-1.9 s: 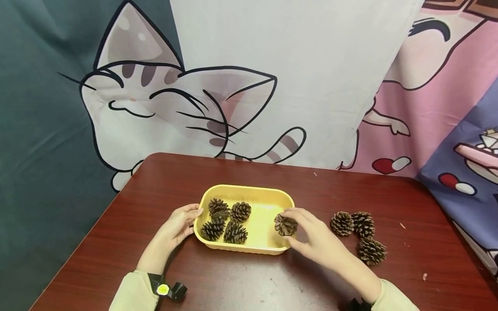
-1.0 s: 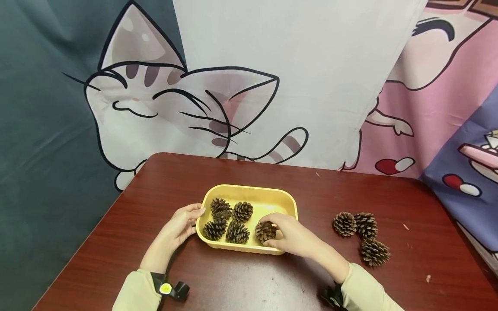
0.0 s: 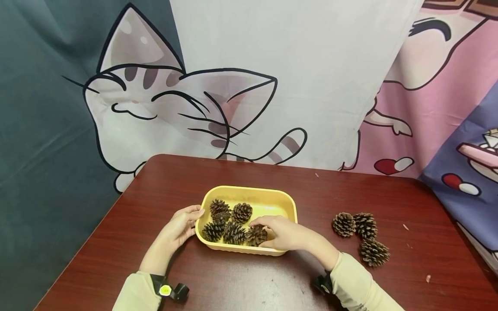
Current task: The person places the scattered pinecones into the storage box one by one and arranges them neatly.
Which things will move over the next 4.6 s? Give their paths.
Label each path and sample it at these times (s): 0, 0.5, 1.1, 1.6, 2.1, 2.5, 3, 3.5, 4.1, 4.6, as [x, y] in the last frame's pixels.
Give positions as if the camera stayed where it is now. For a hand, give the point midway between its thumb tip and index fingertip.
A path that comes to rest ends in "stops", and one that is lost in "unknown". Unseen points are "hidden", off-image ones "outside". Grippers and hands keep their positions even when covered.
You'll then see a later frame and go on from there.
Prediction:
brown pinecone: [374, 252] [374, 252] [374, 252] [374, 252] [374, 252] [376, 253] [376, 252] [376, 252] [377, 251] [354, 233]
right hand: [253, 237] [258, 237] [280, 234] [316, 236] [352, 245] [368, 254] [369, 255] [368, 253] [368, 252] [345, 237]

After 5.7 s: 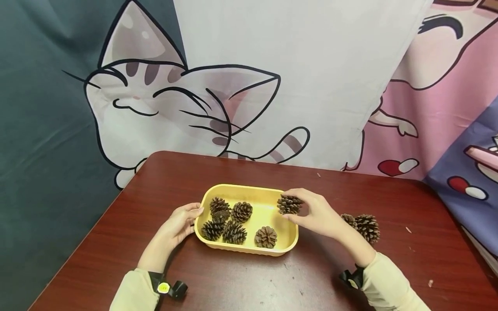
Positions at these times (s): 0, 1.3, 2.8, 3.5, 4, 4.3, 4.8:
brown pinecone: [289, 205] [262, 212] stops
right hand: [283, 206] [254, 214] [262, 207] [317, 214] [345, 221] stops

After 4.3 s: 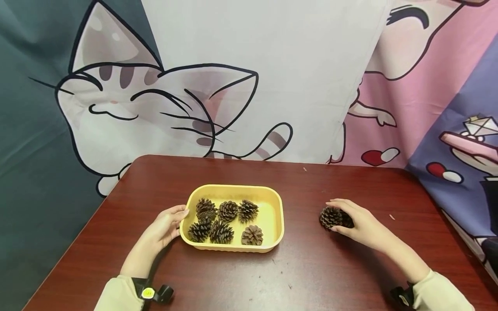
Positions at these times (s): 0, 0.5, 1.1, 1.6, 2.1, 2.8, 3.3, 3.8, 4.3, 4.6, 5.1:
brown pinecone: [330, 218] [330, 217] [330, 218] [327, 215] [301, 203] [273, 212] [268, 224] [266, 230] [263, 234] [263, 233] [263, 238]
right hand: [331, 218] [329, 217] [329, 218] [325, 215] [299, 205] [272, 214] [264, 225] [263, 233] [258, 239] [256, 238] [261, 234]

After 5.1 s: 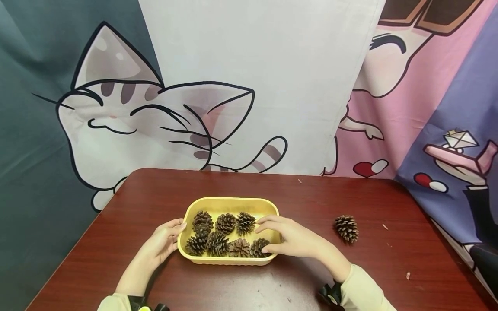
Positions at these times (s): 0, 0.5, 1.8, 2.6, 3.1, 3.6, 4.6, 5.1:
brown pinecone: [346, 229] [346, 229] [349, 228] [349, 227] [338, 225] [322, 218] [261, 218] [257, 222]
right hand: [260, 244] [292, 237] [342, 225] [344, 227] [336, 224] [319, 218] [265, 216] [259, 220]

